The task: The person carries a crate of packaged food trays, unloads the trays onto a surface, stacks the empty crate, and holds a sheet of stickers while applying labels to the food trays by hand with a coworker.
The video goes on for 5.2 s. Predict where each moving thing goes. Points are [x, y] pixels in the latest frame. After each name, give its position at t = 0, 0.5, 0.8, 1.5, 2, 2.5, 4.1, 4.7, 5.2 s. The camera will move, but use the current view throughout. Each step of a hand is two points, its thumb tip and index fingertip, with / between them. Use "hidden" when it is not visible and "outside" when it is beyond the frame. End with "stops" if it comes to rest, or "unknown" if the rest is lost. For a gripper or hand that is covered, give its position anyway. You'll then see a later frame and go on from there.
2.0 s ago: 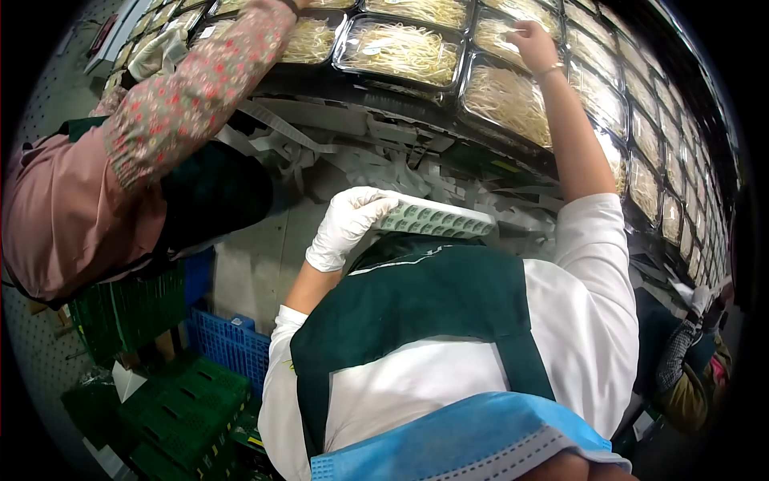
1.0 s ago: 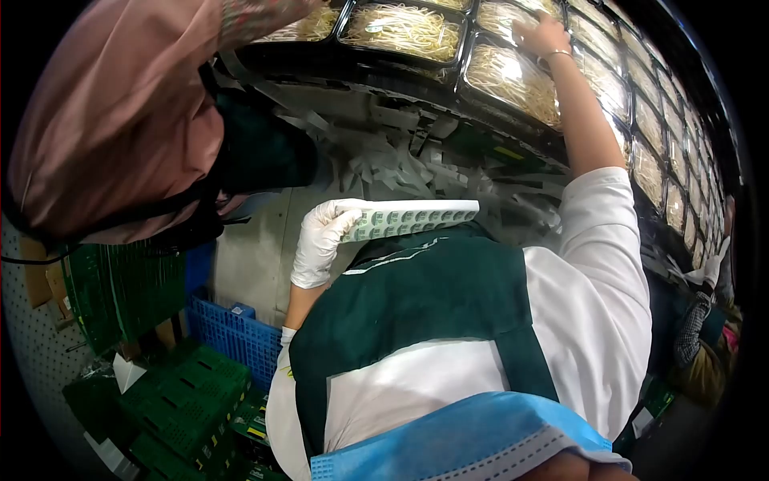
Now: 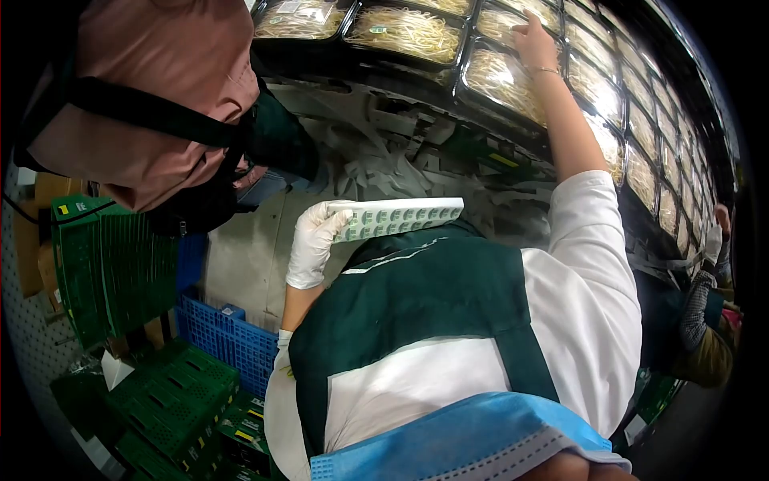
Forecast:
white sheet of green stickers: [394, 218] [392, 216] [395, 217] [392, 201] [404, 246] [509, 226] [501, 190] [517, 170] [566, 124]
left hand: [348, 214]/[352, 207] [346, 211]/[351, 206] [345, 207]/[351, 201] [310, 190]/[318, 178] [339, 226]/[339, 208] [464, 200]/[464, 187] [452, 166]/[453, 160] [460, 163]/[456, 154] [526, 96]/[516, 87]
right hand: [516, 30]/[524, 12] [511, 39]/[516, 18] [495, 72]/[504, 76] [462, 197]/[469, 164] [486, 224]/[489, 224] [574, 202]/[586, 179] [592, 81]/[613, 59] [595, 38]/[604, 36] [586, 20]/[597, 23]

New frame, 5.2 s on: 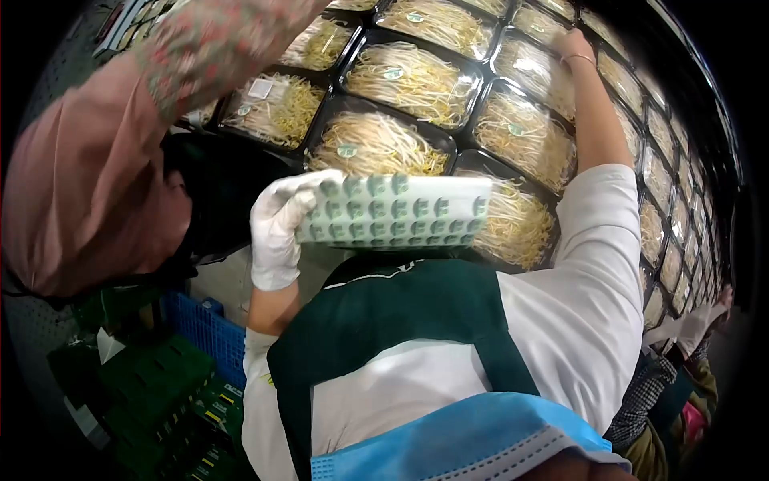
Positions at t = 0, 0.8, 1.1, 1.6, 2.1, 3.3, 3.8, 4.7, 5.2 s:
white sheet of green stickers: [392, 212] [348, 286] [403, 256] [393, 200] [378, 214] [390, 257] [424, 275] [460, 332] [406, 331]
left hand: [311, 197]/[316, 179] [300, 245]/[303, 238] [319, 205]/[326, 192] [298, 202]/[306, 193] [291, 226]/[306, 224] [295, 262]/[298, 253] [340, 259]/[347, 245] [426, 315]/[428, 309] [351, 329]/[355, 320]
right hand: [548, 28]/[567, 31] [356, 241]/[336, 232] [380, 205]/[367, 197] outside outside/[592, 5] [633, 95]/[651, 90] [619, 121]/[634, 112] [599, 200]/[606, 197] [579, 256]/[581, 258]

